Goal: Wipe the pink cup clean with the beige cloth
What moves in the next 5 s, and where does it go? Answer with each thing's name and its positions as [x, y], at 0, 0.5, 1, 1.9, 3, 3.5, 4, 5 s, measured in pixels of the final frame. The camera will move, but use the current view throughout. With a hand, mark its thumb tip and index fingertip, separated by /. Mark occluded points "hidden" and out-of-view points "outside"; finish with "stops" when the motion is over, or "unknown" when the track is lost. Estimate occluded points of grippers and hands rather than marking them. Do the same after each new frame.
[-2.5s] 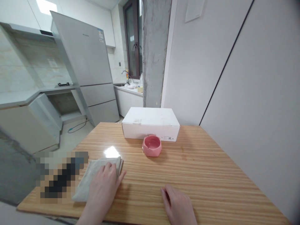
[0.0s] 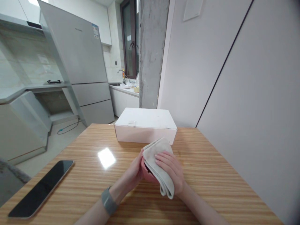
pink cup: [150, 170] [150, 156] [145, 170] hidden [148, 164] [149, 162] [143, 174] [141, 176]
beige cloth: [159, 164] [161, 156] [156, 167] [154, 167] [160, 163] [161, 162] [155, 172] [155, 175]
left hand: [145, 149]/[157, 153] [149, 156]/[152, 152] [147, 150]/[150, 149] unknown
right hand: [160, 180]/[156, 162] [155, 171]/[150, 155] [155, 182]/[146, 168] [152, 182]/[144, 167] [157, 177]/[149, 163] [157, 177]/[150, 164] [152, 186]/[145, 174] [152, 192]/[145, 175]

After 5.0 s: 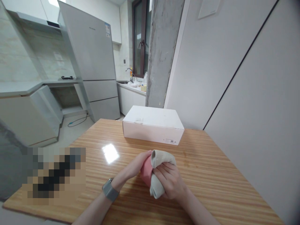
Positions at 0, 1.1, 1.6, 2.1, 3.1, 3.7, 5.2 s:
pink cup: [147, 171] [153, 168] [154, 169] [155, 166] [158, 163] [148, 175] [155, 164]
beige cloth: [161, 172] [166, 170] [166, 175] [168, 167] [171, 168] [161, 186] [168, 170]
left hand: [153, 152]/[158, 158] [153, 150]/[161, 156] [151, 150]/[155, 159] [154, 153]/[163, 155] [158, 156]/[166, 158] [153, 151]/[157, 160] [155, 152]/[163, 152]
right hand: [157, 187]/[151, 171] [163, 185]/[155, 168] [162, 186]/[156, 176] [163, 182]/[157, 167] [168, 184]/[160, 170] [159, 191]/[153, 188] [164, 181]/[157, 171]

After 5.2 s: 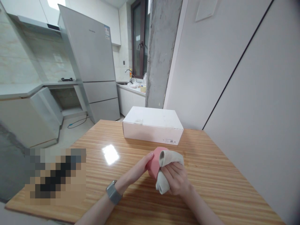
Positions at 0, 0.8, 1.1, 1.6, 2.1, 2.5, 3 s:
pink cup: [155, 163] [155, 167] [158, 159] [154, 166] [151, 155] [156, 167] [154, 157]
beige cloth: [168, 169] [167, 172] [171, 161] [167, 166] [175, 153] [169, 157] hidden
left hand: [154, 152]/[163, 151] [157, 153]/[163, 154] [154, 155]/[158, 151] [154, 154]/[163, 154] [142, 143]/[154, 144] [149, 147]/[167, 159] [146, 146]/[157, 146]
right hand: [164, 180]/[157, 170] [163, 182]/[157, 174] [166, 171]/[160, 166] [163, 180]/[156, 166] [181, 146]/[176, 143] [166, 154]/[159, 151] unknown

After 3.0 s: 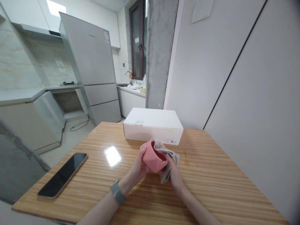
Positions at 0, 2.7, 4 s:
pink cup: [154, 157] [163, 161] [161, 163]
left hand: [147, 147]/[157, 146] [156, 155]/[157, 147] [155, 157]/[155, 147]

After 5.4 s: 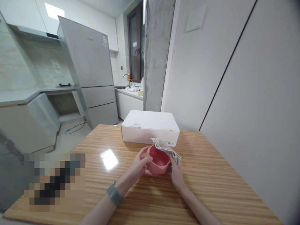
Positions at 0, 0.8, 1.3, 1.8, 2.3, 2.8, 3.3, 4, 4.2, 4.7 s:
pink cup: [158, 160] [158, 167] [157, 159] [158, 165] [160, 163] [156, 159] [160, 167] [158, 160] [157, 166] [157, 160]
left hand: [154, 158]/[152, 148] [152, 157]/[156, 155] [152, 156]/[150, 148] [153, 156]/[154, 154] [151, 153]/[154, 154] [150, 152]/[149, 150] [152, 155]/[155, 157] [148, 150]/[153, 154] [150, 153]/[155, 158] [151, 153]/[153, 152]

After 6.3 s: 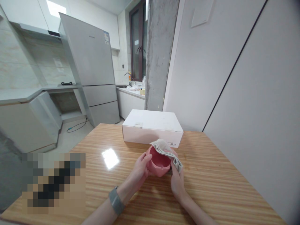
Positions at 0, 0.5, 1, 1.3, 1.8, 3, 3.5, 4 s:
pink cup: [158, 161] [161, 169] [162, 164] [162, 169] [161, 162] [160, 164] [163, 171] [158, 160]
left hand: [152, 154]/[156, 152] [152, 156]/[157, 162] [154, 155]/[159, 159] [152, 156]/[157, 164] [153, 154]/[159, 157] [154, 158]/[157, 159] [155, 159]/[159, 162] [152, 153]/[154, 153]
right hand: [169, 158]/[168, 152] [172, 153]/[169, 151] [174, 154]/[171, 150] [173, 153]/[169, 150] [174, 154]/[170, 149] [171, 155]/[168, 151] [174, 154]/[169, 151] [170, 159]/[167, 150]

